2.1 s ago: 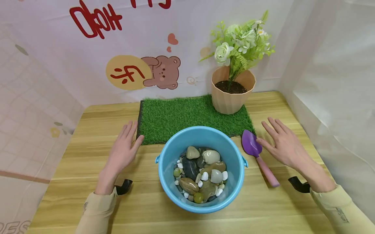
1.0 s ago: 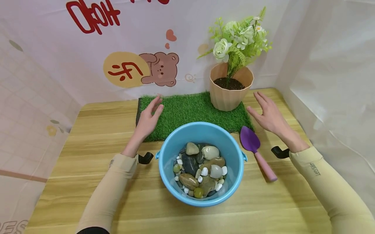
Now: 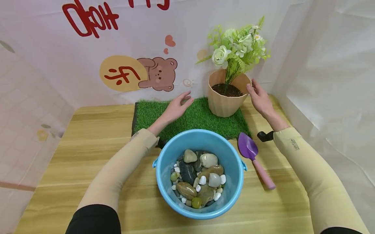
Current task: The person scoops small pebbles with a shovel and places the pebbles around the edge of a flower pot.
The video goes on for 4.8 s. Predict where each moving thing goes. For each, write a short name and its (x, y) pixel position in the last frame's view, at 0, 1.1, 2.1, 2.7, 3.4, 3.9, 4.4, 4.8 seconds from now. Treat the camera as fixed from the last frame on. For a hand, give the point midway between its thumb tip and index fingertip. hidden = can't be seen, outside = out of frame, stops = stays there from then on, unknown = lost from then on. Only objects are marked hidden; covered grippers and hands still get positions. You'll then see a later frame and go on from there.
peach flower pot with white flowers: (227, 95) (226, 95) (218, 93) (202, 96) (194, 103) stops
left hand: (193, 94) (211, 83) (204, 83) (186, 86) (178, 93) (179, 97) (178, 98) (177, 99)
right hand: (252, 80) (245, 79) (238, 79) (221, 82) (213, 88) (213, 90) stops

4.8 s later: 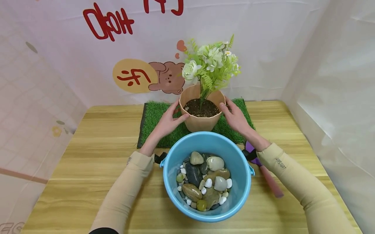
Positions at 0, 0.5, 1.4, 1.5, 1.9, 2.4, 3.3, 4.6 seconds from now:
purple shovel with pink handle: (261, 166) (261, 166) (261, 166) (261, 166) (261, 166) (261, 166) (264, 163) (258, 138)
left hand: (185, 105) (176, 110) (172, 137) (173, 138) (177, 142) (178, 146) stops
right hand: (223, 98) (232, 113) (259, 151) (259, 154) (263, 163) (264, 168) (269, 166) (264, 140)

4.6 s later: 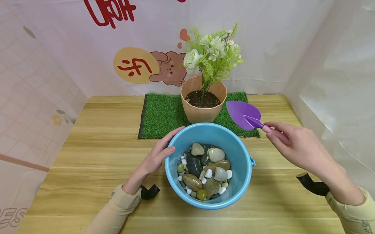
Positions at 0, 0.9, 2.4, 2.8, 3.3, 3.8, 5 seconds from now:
purple shovel with pink handle: (262, 127) (239, 140) (226, 143) (220, 146) (220, 145) (214, 150) (213, 161)
beige rounded triangular pebble: (197, 149) (197, 149) (197, 149) (197, 150) (196, 149) (183, 158) (184, 169)
right hand: (266, 131) (246, 146) (240, 149) (234, 152) (231, 149) (223, 154) (221, 167)

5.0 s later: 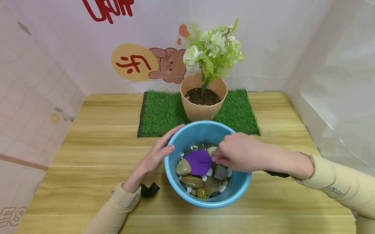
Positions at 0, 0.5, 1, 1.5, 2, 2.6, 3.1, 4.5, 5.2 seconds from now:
purple shovel with pink handle: (213, 159) (212, 162) (216, 158) (230, 143) (237, 120) (230, 99) (219, 96) (207, 97) (218, 98)
beige rounded triangular pebble: (183, 168) (182, 167) (181, 162) (194, 141) (202, 113) (201, 90) (195, 89) (193, 90) (196, 93)
left hand: (180, 135) (180, 135) (180, 134) (179, 134) (180, 135) (187, 128) stops
right hand: (221, 165) (215, 167) (219, 162) (234, 148) (241, 125) (232, 102) (221, 97) (211, 99) (224, 100)

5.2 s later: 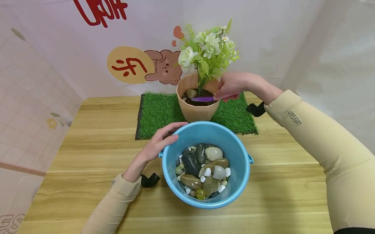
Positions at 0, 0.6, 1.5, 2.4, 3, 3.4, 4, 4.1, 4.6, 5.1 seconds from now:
purple shovel with pink handle: (214, 98) (224, 95) (241, 112) (232, 150) (229, 152) (227, 155) (215, 165) (215, 163) (215, 163) (212, 166)
small white pebble: (207, 172) (207, 172) (207, 172) (207, 172) (207, 172) (207, 172) (196, 175) (196, 175) (195, 175) (195, 179)
right hand: (220, 100) (227, 97) (247, 117) (240, 154) (242, 152) (239, 156) (223, 169) (223, 167) (222, 168) (219, 172)

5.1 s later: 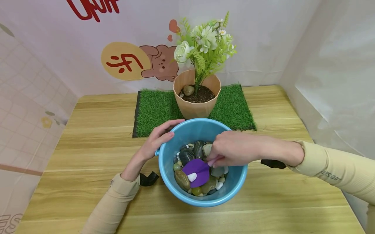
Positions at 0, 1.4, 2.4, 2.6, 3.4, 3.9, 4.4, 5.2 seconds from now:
purple shovel with pink handle: (209, 164) (215, 155) (234, 129) (235, 121) (237, 96) (231, 91) (228, 91) (224, 87)
glossy brown oval pebble: (182, 180) (179, 169) (195, 130) (197, 119) (207, 88) (204, 84) (203, 84) (198, 95)
small white pebble: (192, 177) (191, 167) (206, 132) (208, 122) (216, 94) (211, 89) stops
right hand: (216, 169) (217, 159) (240, 133) (241, 125) (242, 98) (234, 94) (229, 92) (231, 90)

